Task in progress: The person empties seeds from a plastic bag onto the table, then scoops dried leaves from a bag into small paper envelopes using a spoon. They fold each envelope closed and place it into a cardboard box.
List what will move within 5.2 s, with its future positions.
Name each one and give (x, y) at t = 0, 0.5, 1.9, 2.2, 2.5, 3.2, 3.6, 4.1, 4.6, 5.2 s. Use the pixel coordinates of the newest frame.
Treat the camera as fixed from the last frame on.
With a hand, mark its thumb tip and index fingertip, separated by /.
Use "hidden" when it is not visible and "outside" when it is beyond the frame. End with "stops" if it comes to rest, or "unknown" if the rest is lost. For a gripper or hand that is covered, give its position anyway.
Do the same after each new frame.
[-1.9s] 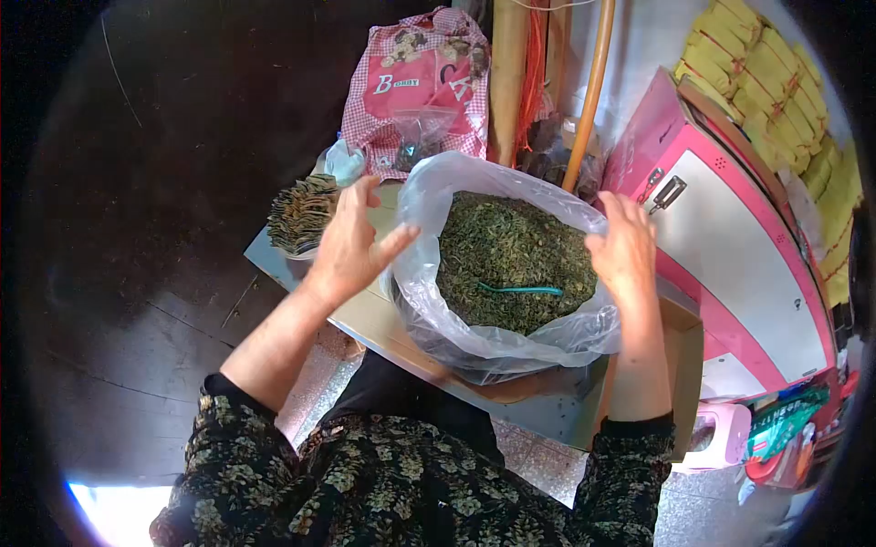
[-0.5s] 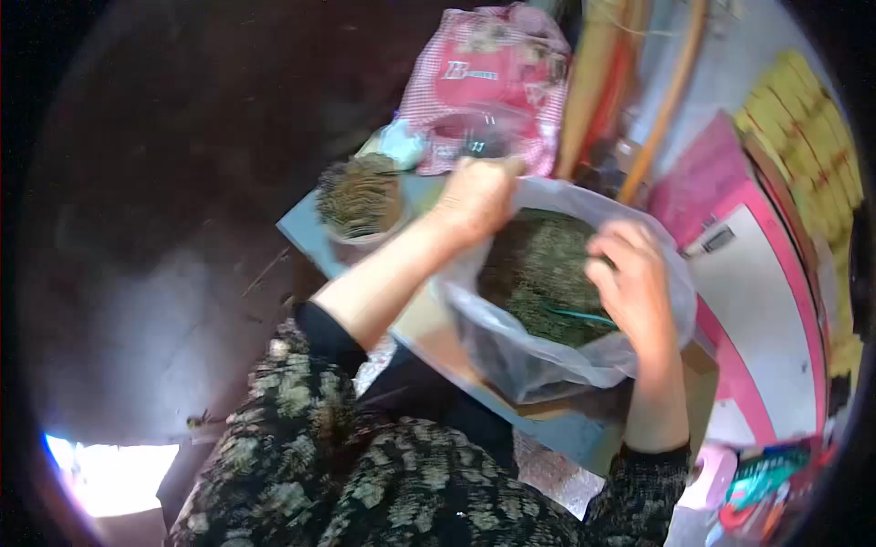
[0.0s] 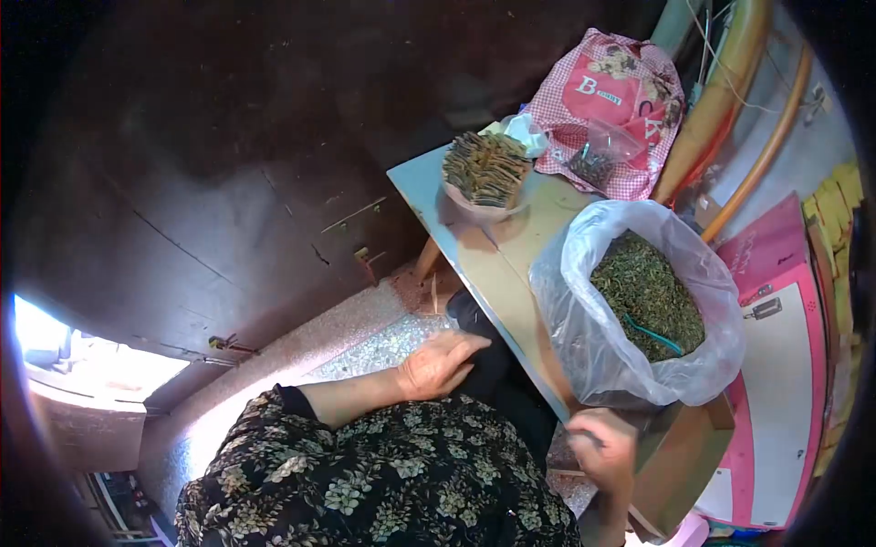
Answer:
small clear zip bag of seeds: (598, 156) (598, 156) (598, 156) (598, 156) (598, 156) (601, 154) (618, 132) (585, 193) (540, 266) (531, 286)
left hand: (469, 367)/(485, 343) (501, 402)/(503, 395) (501, 399)/(501, 392) (505, 401)/(501, 392) (545, 228)/(558, 212) (609, 141)/(605, 134) (631, 108)/(625, 108) (600, 124)/(593, 121) (529, 278)/(524, 287) (533, 285)/(529, 295)
right hand: (575, 436)/(575, 424) (501, 397)/(499, 390) (492, 392)/(489, 380) (488, 392)/(488, 382) (494, 390)/(500, 392) (521, 351)/(521, 357) (519, 344)/(521, 348) (495, 396)/(495, 391) (544, 301)/(546, 278) (541, 287)/(545, 276)

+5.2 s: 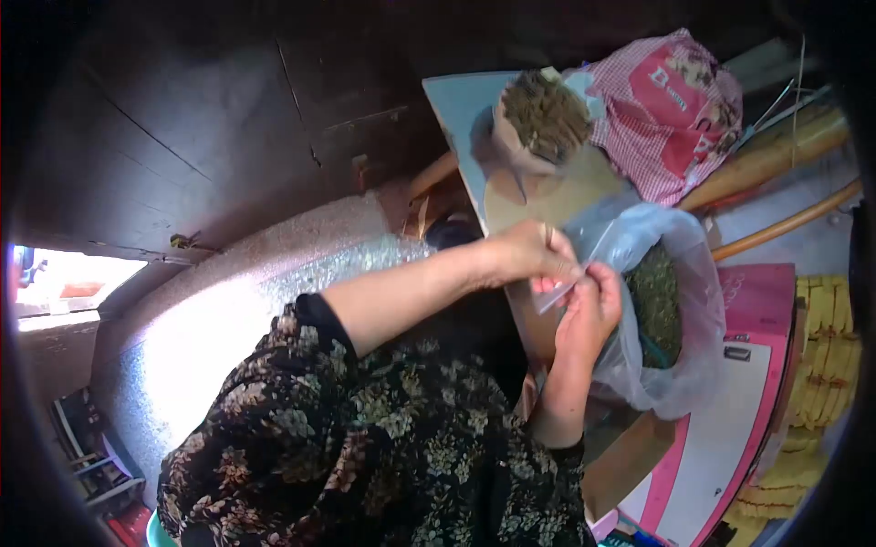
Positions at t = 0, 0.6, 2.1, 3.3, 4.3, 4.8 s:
small clear zip bag of seeds: (575, 271) (564, 284) (567, 290) (563, 290) (566, 302) (573, 276)
left hand: (581, 273)/(571, 280) (587, 273)/(572, 273) (583, 280)/(582, 281) (587, 285)/(582, 285) (584, 286)/(578, 287) (571, 299)/(572, 282)
right hand: (583, 274)/(587, 263) (579, 278)/(579, 272) (587, 285)/(589, 281) (586, 282)/(580, 286) (591, 288)/(583, 298) (575, 279)/(577, 290)

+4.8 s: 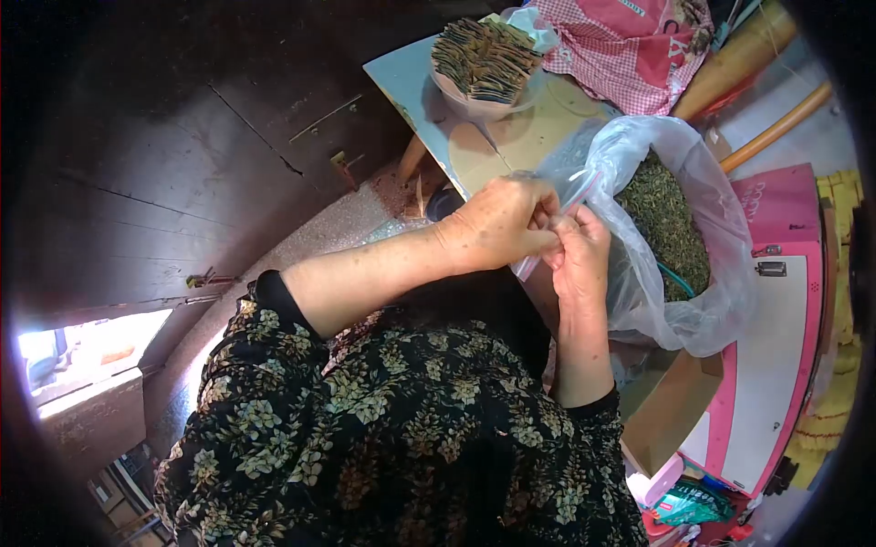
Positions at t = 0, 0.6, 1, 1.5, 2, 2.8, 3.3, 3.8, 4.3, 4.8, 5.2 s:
small clear zip bag of seeds: (554, 212) (549, 213) (544, 229) (542, 239) (544, 227) (565, 209) (553, 211) (535, 207) (542, 204) (525, 204) (514, 211)
left hand: (549, 236)/(546, 217) (542, 230)/(534, 226) (549, 225)/(537, 225) (557, 223)/(547, 231) (556, 217)/(545, 230) (527, 238)/(528, 233) (524, 237)/(531, 235) (526, 235)/(524, 228) (539, 225)/(536, 223) (542, 212)/(544, 205) (535, 198)/(531, 195)
right hand: (552, 213)/(558, 226) (548, 216)/(551, 232) (559, 220)/(560, 235) (567, 222)/(569, 239) (553, 220)/(559, 238) (576, 233)/(577, 248) (572, 244)/(571, 257) (566, 237)/(563, 254) (575, 218)/(573, 235) (572, 209)/(565, 150) (564, 199)/(568, 186)

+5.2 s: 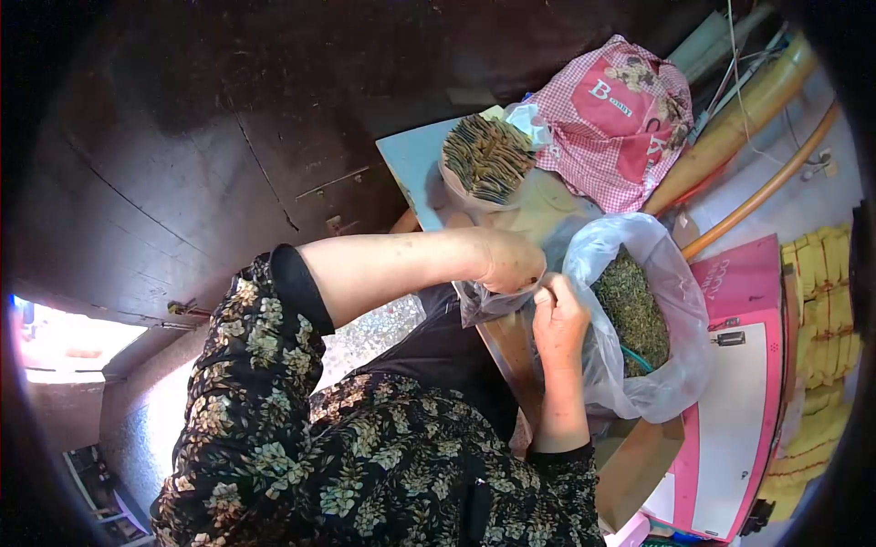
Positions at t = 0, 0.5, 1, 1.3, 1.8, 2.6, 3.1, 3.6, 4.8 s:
small clear zip bag of seeds: (498, 298) (495, 304) (508, 318) (517, 330) (511, 318) (525, 316) (522, 313) (535, 322) (530, 338)
left hand: (517, 288)/(514, 285) (525, 297)/(530, 294) (521, 242)/(515, 244) (510, 259)/(511, 256) (539, 234)/(530, 234) (525, 294)/(534, 286) (544, 274)/(548, 273) (546, 276)/(553, 278) (539, 300)/(540, 304)
right hand: (541, 291)/(546, 279) (540, 287)/(544, 280) (557, 315)/(557, 320) (561, 317)/(561, 323) (553, 312)/(560, 320) (552, 326)/(566, 341) (525, 351)/(536, 328) (576, 344)/(579, 333) (574, 362)/(575, 363)

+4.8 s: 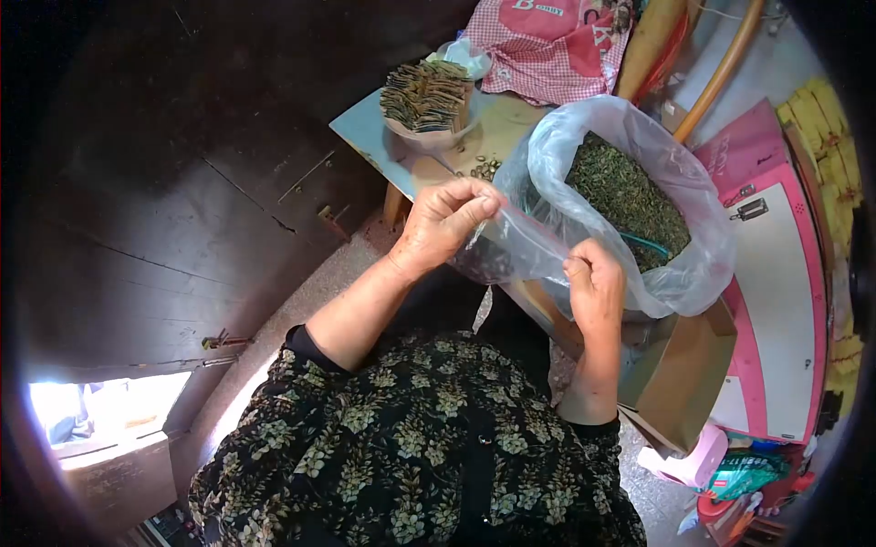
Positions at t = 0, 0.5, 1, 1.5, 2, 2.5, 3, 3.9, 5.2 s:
small clear zip bag of seeds: (506, 248) (490, 249) (488, 255) (482, 258) (481, 258) (483, 260) (484, 262) (480, 252) (474, 252)
left hand: (494, 202)/(500, 206) (502, 211)/(504, 207) (506, 223)/(506, 214) (503, 226)/(498, 218) (496, 223)/(497, 224) (508, 226)/(504, 222) (521, 233)/(516, 230) (494, 211)/(492, 207) (476, 211)/(478, 202)
right hand: (569, 263)/(571, 265) (521, 230)/(524, 227) (527, 233)/(532, 232) (528, 234)/(533, 230) (534, 233)/(537, 230) (539, 235)/(541, 232) (550, 240)/(552, 239) (533, 226)/(534, 225) (500, 211)/(500, 205)

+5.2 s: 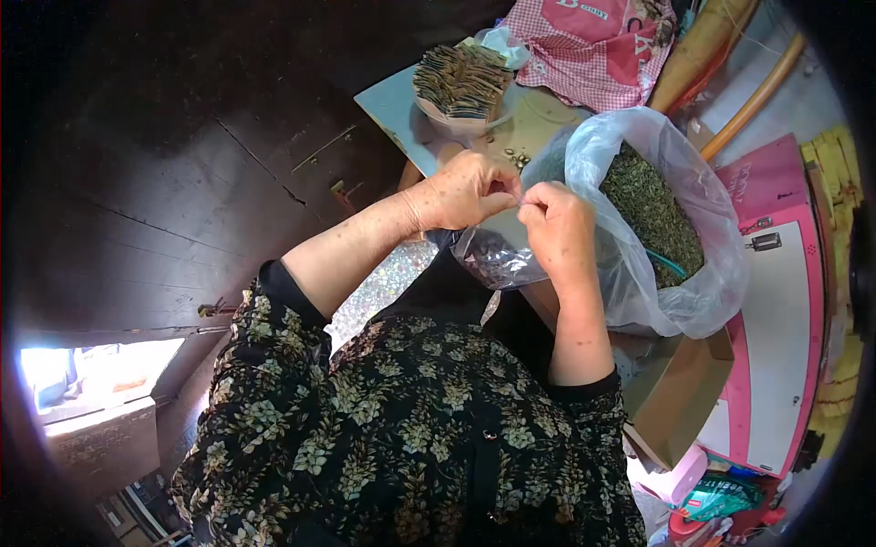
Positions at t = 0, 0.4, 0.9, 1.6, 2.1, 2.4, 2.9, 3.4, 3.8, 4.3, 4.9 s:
left hand: (505, 206)/(508, 196) (508, 205)/(511, 196) (508, 204)/(511, 195) (510, 198)/(510, 189) (509, 197)/(510, 189) (506, 191)/(505, 182) (523, 221)/(521, 218) (523, 216)/(522, 214) (531, 224)/(527, 226) (522, 223)/(523, 223) (519, 225)/(510, 215)
right hand: (530, 208)/(531, 203) (530, 205)/(531, 202) (536, 209)/(539, 208) (544, 218)/(549, 219) (548, 216)/(550, 218) (551, 230)/(554, 232) (544, 229)/(549, 228) (556, 232)/(556, 233) (555, 230)/(556, 229) (558, 237)/(561, 240) (539, 231)/(545, 231)

